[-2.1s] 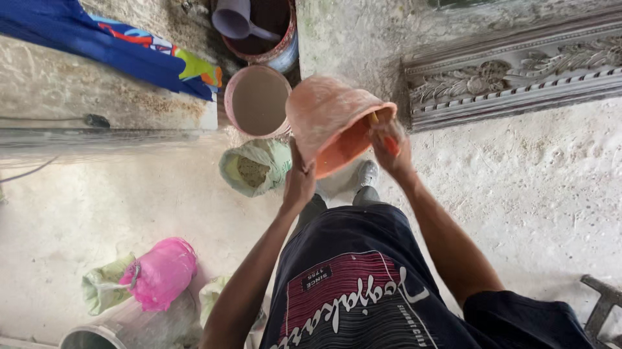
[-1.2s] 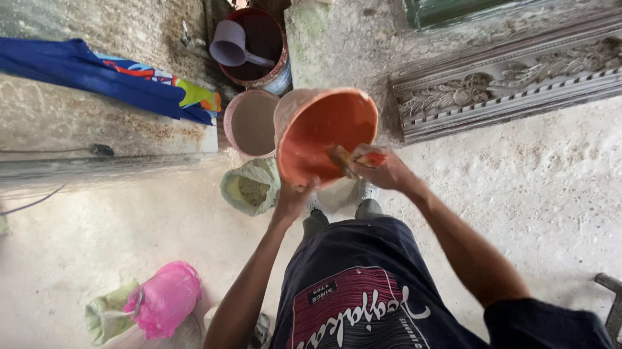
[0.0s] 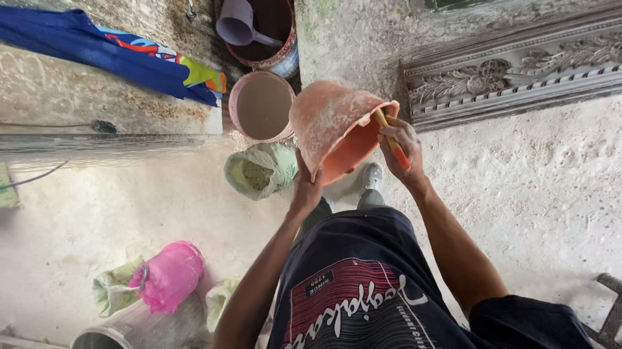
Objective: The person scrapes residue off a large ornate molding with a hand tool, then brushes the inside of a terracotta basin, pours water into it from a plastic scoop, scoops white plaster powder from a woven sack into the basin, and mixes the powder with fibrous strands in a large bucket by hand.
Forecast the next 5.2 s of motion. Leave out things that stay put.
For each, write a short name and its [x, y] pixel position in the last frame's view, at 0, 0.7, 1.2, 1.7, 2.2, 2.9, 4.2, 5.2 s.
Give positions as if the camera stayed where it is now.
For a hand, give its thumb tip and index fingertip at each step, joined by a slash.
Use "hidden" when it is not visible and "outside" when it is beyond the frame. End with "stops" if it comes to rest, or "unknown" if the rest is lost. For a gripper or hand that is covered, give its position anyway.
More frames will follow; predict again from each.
terracotta-colored basin: [340, 128] [356, 119] [345, 127] [351, 127] [352, 122] [347, 97] [326, 95] [257, 177]
paintbrush with red-tipped handle: [390, 136] [400, 143] [366, 125] [389, 150] [373, 179] [464, 134] hidden hidden
left hand: [321, 164]/[296, 141] [331, 157]/[315, 141] [330, 159]/[302, 134] [328, 169]/[304, 148] [317, 147]/[293, 128] [300, 102]/[292, 98] [312, 145]/[315, 142] [247, 209]/[253, 205]
right hand: [383, 144]/[382, 138] [393, 145]/[394, 143] [349, 135]/[350, 116] [377, 148]/[378, 137] [389, 177]/[388, 171] [475, 143]/[478, 132] unknown

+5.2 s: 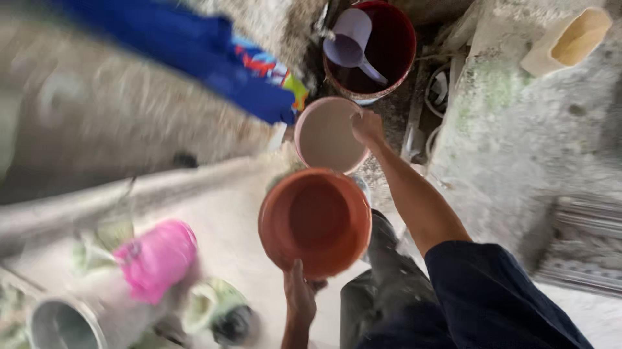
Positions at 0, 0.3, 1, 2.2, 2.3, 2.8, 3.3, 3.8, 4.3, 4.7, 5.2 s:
terracotta-colored basin: [315, 223] [315, 206] [328, 157] [323, 150] [321, 153] [319, 161] [316, 178] [322, 158] [324, 146] [322, 145] [319, 155]
purple plastic scoop: [349, 39] [349, 39] [356, 63] [348, 105] [343, 113] [347, 103] [374, 69] [361, 66] [353, 120] [342, 131] [372, 86]
left hand: [296, 261]/[299, 251] [292, 231]/[295, 226] [306, 175]/[300, 174] [309, 175]/[307, 168] [307, 177]/[306, 171] [305, 189]/[302, 183] [302, 205]/[302, 202] [308, 185]/[306, 179] [311, 174]/[305, 167] [311, 175]/[305, 167] [306, 184]/[301, 176]
right hand: [352, 107]/[353, 111] [357, 78]/[377, 58] [362, 87]/[373, 89] [362, 135]/[375, 120] [360, 141]/[367, 128] [354, 143]/[364, 132] [384, 97]/[393, 77] [379, 90]/[383, 92] [373, 145]/[386, 133] [358, 165]/[369, 149] [368, 122]/[378, 114]

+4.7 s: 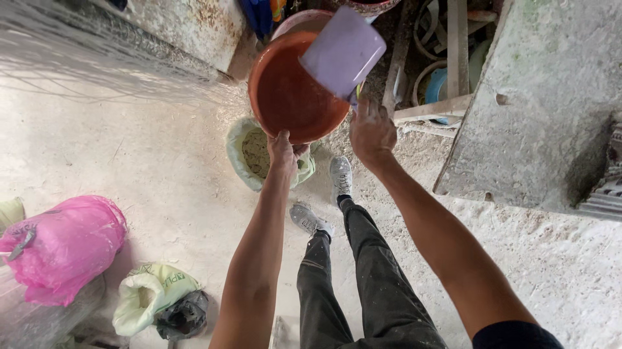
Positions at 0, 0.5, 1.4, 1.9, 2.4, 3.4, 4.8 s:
terracotta-colored basin: [297, 89] [293, 103] [294, 102] [293, 100] [294, 97] [187, 218] [114, 234]
purple plastic scoop: [343, 53] outside outside outside outside hidden hidden
pale green woven sack of plaster powder: [152, 296] [152, 296] [152, 296] [152, 296] [152, 296] [152, 296] [138, 293]
left hand: [284, 128]/[274, 119] [277, 140]/[269, 131] [279, 139]/[274, 131] [278, 136]/[273, 129] [277, 136]/[270, 137] [171, 252]/[173, 252] [114, 317]/[106, 322]
right hand: [350, 111]/[365, 89] [364, 53]/[376, 44] [380, 46]/[385, 28] [373, 37]/[372, 42] [295, 46]/[306, 24] [198, 179]/[207, 172] [91, 286]/[119, 275]

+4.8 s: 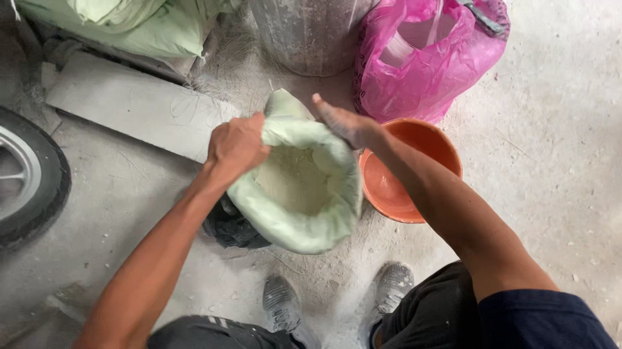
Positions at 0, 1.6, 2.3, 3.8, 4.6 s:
pale green woven sack of plaster powder: [294, 179] [310, 194] [302, 154] [304, 146] [309, 152]
left hand: [268, 144]/[260, 130] [287, 164]/[282, 143] [309, 208]/[287, 207] [308, 190]/[294, 193] [285, 205]/[304, 186]
right hand: [313, 100]/[308, 128] [319, 42]/[317, 65] [287, 178]/[283, 178] [410, 136]/[400, 128] [302, 186]/[294, 185]

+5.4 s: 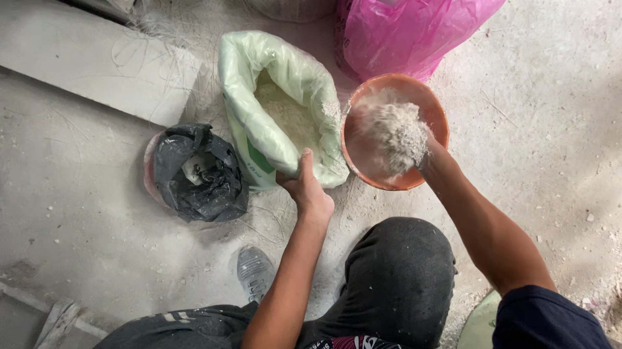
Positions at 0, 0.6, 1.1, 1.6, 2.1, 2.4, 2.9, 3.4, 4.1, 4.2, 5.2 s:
pale green woven sack of plaster powder: [282, 109] [281, 115] [283, 116] [282, 114] [286, 113] [282, 118] [287, 122] [292, 123] [297, 124] [297, 128] [289, 135]
left hand: [306, 153]/[283, 157] [284, 167]/[279, 159] [296, 158]/[290, 150] [286, 155]/[280, 151] [287, 160]/[287, 152] [280, 167]/[279, 153] [281, 161]/[284, 150] [294, 151]/[298, 138] [268, 87]/[245, 61] [269, 88]/[259, 80] [259, 88]/[232, 67]
right hand: [389, 114]/[381, 114] [243, 132]/[241, 120] [285, 145]/[275, 142] [387, 109]/[374, 107] [338, 123]/[339, 103] [256, 121]/[250, 117] [284, 161]/[272, 159] [378, 109]/[371, 98] [335, 129]/[324, 118] [290, 132]/[279, 126] [268, 157]/[255, 151]

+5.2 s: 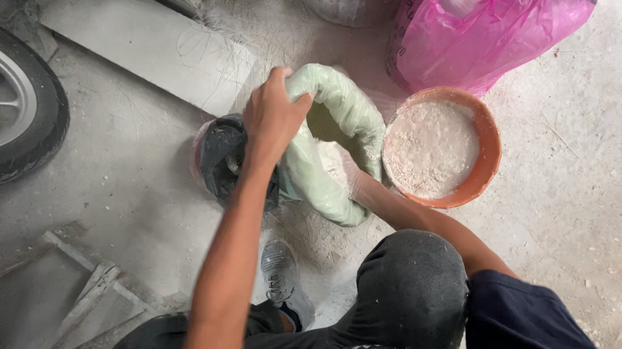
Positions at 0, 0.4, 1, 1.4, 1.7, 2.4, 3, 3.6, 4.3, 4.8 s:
pale green woven sack of plaster powder: [332, 143] [328, 142] [331, 148] [336, 146] [336, 145] [333, 146] [335, 151] [335, 143] [334, 112] [336, 83]
left hand: [310, 95]/[286, 71] [344, 187]/[311, 191] [308, 209]/[318, 190] [297, 181]/[313, 171] [301, 178]/[318, 166] [313, 197]/[329, 192] [363, 121]/[351, 76] [357, 84]/[342, 64] [359, 43]/[340, 20] [348, 121]/[347, 65]
right hand: [307, 161]/[295, 154] [416, 130]/[408, 118] [400, 146]/[397, 129] [315, 141]/[315, 134] [314, 168]/[312, 165] [368, 164]/[367, 161] [431, 153]/[425, 147] [300, 133]/[293, 126] [310, 148]/[300, 143] [426, 133]/[421, 127]

